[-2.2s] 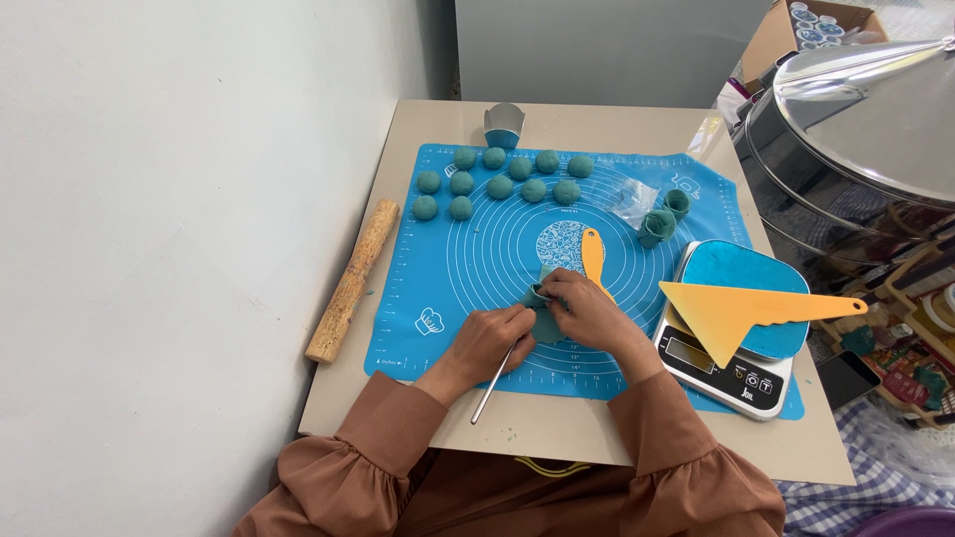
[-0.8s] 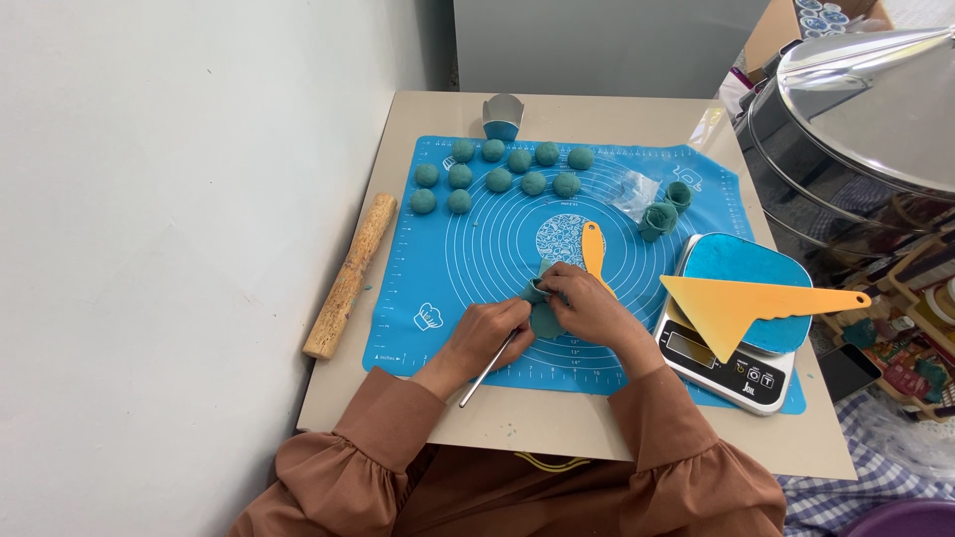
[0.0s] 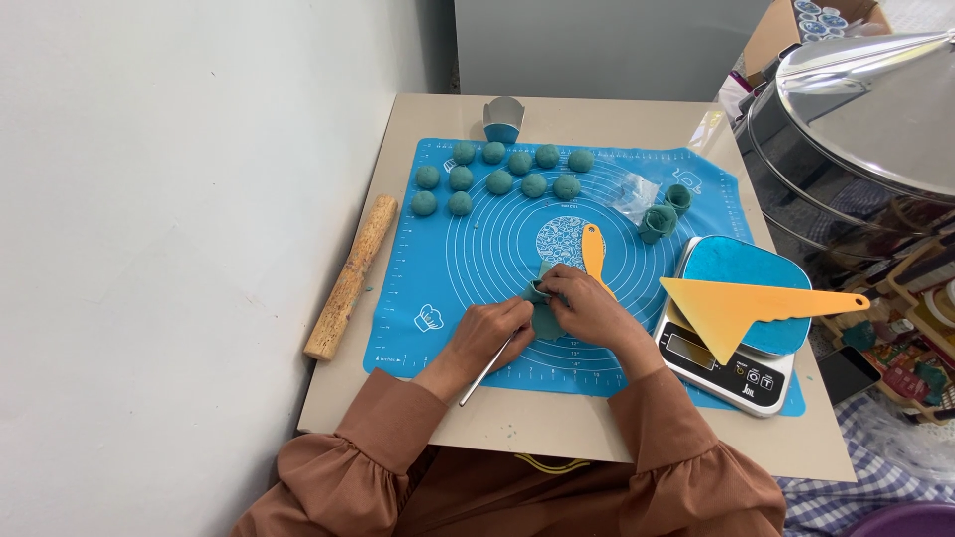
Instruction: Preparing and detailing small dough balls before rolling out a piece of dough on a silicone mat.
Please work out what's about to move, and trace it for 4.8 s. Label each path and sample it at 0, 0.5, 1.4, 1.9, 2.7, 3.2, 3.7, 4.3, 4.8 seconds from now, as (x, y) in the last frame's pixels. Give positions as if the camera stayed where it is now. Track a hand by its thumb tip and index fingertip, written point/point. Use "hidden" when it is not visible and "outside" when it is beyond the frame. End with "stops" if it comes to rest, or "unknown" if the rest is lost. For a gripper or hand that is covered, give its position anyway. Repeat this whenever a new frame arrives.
thin metal stick: (486, 368) (490, 369) (485, 371) (482, 371) (469, 348) (470, 343) (451, 251) (519, 241) (534, 269)
left hand: (531, 318)/(519, 331) (536, 318)/(518, 335) (539, 318)/(522, 330) (527, 320)/(518, 332) (502, 296)/(515, 293) (505, 294)/(520, 288) (507, 275)/(494, 299) (479, 267)/(484, 262) (485, 244)/(505, 242)
right hand: (550, 299)/(537, 293) (549, 298)/(537, 290) (552, 299)/(538, 291) (552, 300)/(537, 291) (555, 304)/(539, 286) (539, 293)/(533, 288) (574, 266)/(571, 261) (576, 285)/(570, 270) (590, 274)/(582, 263)

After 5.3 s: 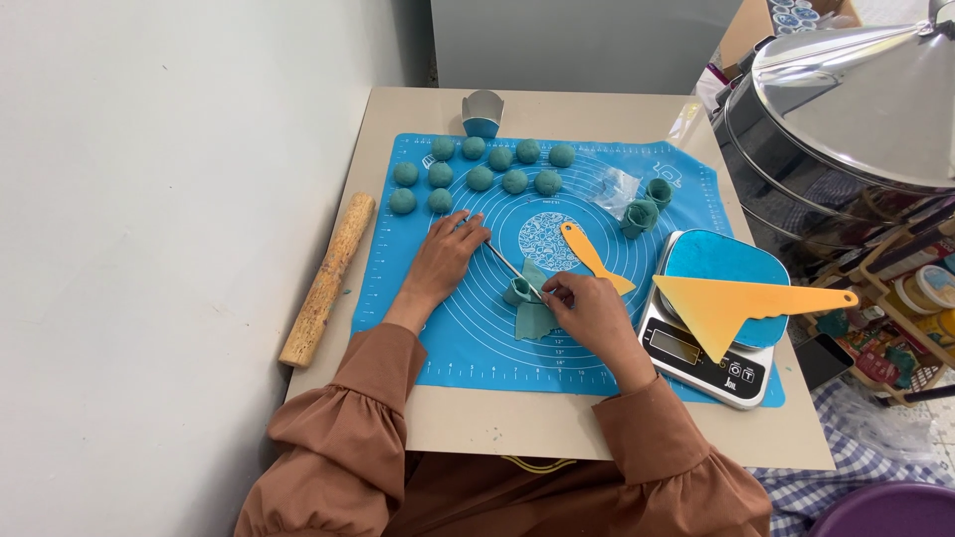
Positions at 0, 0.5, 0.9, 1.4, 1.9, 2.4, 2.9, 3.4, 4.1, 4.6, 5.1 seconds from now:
thin metal stick: (506, 263) (507, 269) (504, 258) (503, 257) (517, 257) (521, 255) (522, 250) (543, 248) (544, 240) stops
left hand: (468, 238)/(490, 235) (471, 247)/(496, 245) (488, 271)/(523, 267) (488, 277)/(529, 270) (487, 274)/(535, 270) (486, 270)/(534, 268) (491, 266)/(541, 264) (495, 267)/(541, 261) (516, 264)/(527, 256) (518, 269)/(526, 264) (518, 269)/(526, 264)
right hand: (550, 300)/(543, 290) (543, 309)/(534, 295) (547, 308)/(540, 300) (550, 309)/(536, 298) (564, 306)/(549, 293) (572, 313)/(553, 299) (564, 308)/(545, 292) (577, 307)/(561, 286) (553, 277)/(553, 272) (545, 268)/(539, 258) (537, 258)/(533, 254)

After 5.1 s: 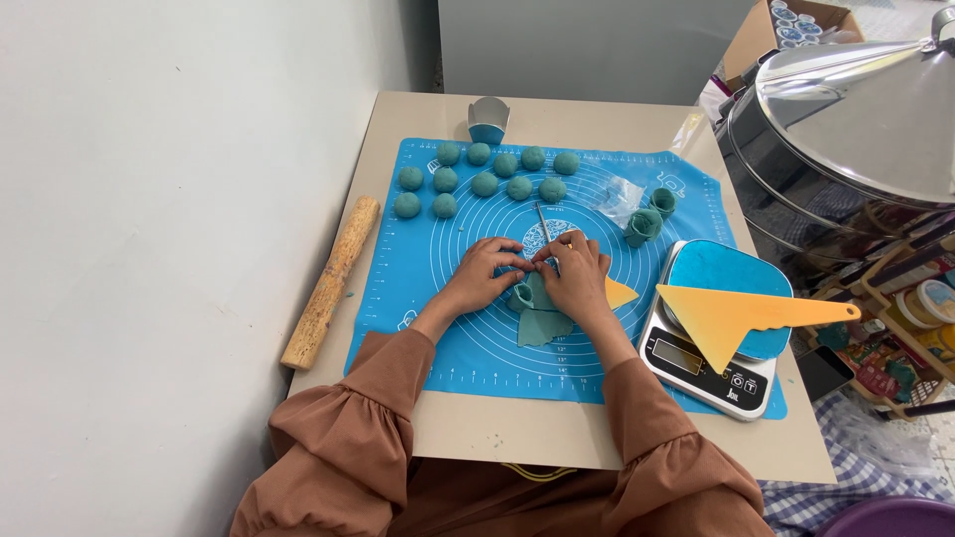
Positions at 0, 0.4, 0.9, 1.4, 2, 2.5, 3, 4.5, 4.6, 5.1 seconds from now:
flat green dough strip: (536, 282) (535, 279) (536, 280) (531, 281) (526, 278) (522, 281) (522, 285) stops
left hand: (522, 275)/(531, 270) (528, 277)/(534, 267) (524, 273)/(528, 269) (520, 277)/(526, 269) (513, 275)/(518, 267) (510, 281)/(515, 270) (506, 293)/(513, 289) stops
right hand: (542, 264)/(538, 260) (536, 267)/(526, 263) (545, 290)/(542, 279) (545, 290)/(534, 282) (541, 291)/(533, 273) (538, 290)/(529, 271) (537, 292)/(529, 276) (508, 306)/(520, 299) stops

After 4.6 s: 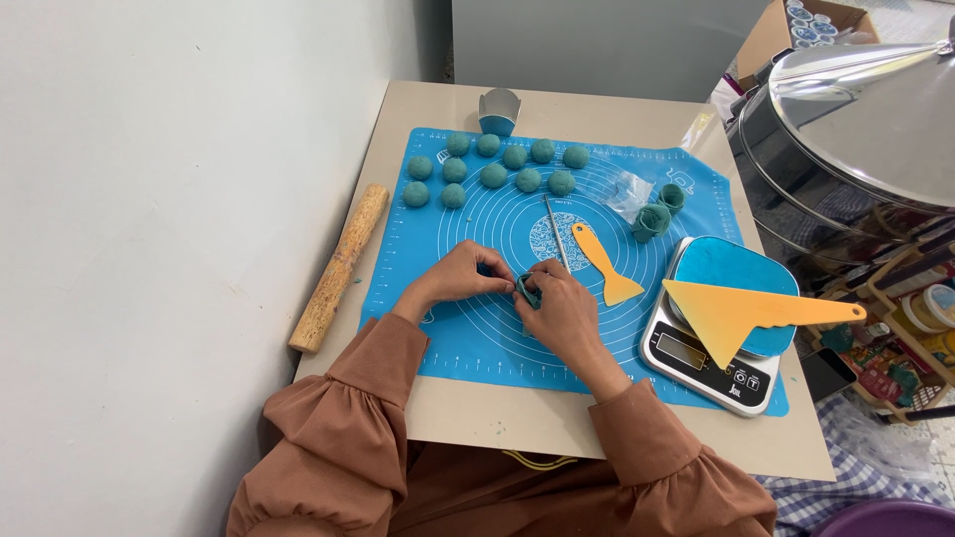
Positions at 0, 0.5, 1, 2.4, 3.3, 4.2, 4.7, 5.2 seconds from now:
right hand: (514, 297)/(526, 291) (513, 295)/(522, 291) (513, 287)/(523, 287) (544, 294)/(538, 275) (553, 301)/(535, 287) (534, 300)/(522, 294) (539, 308)/(531, 283) (534, 305)/(532, 269)

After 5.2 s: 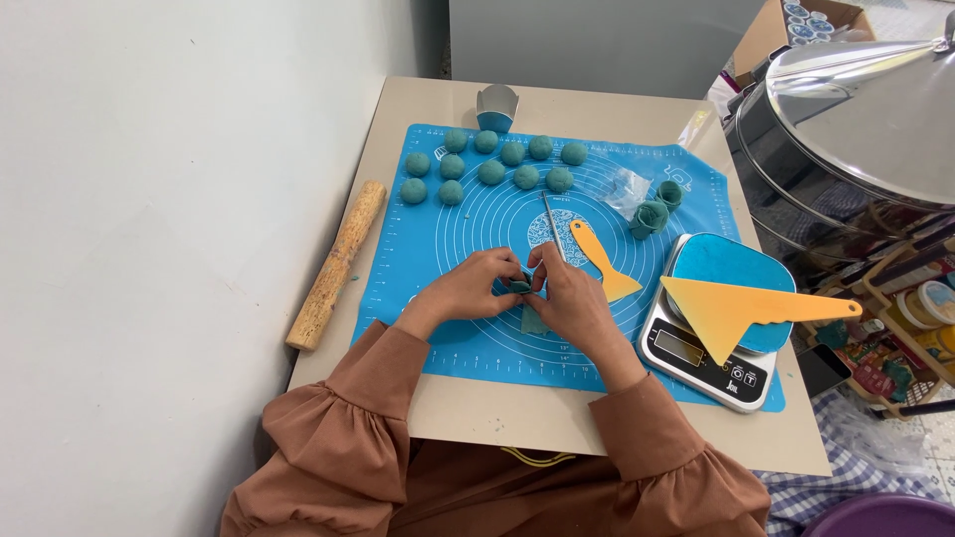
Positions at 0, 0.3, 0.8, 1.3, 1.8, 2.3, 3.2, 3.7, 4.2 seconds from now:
left hand: (523, 300)/(524, 290) (521, 299)/(526, 285) (517, 294)/(525, 284) (519, 294)/(525, 285) (525, 301)/(527, 286) (524, 302)/(529, 287) (522, 290)/(530, 281) (509, 267)/(529, 266) (514, 272)/(525, 269)
right hand: (530, 301)/(529, 266) (530, 296)/(524, 282) (535, 295)/(530, 281) (542, 300)/(534, 270) (538, 300)/(531, 271) (541, 297)/(532, 272) (538, 273)/(534, 271) (539, 266)/(535, 263) (546, 279)/(536, 266)

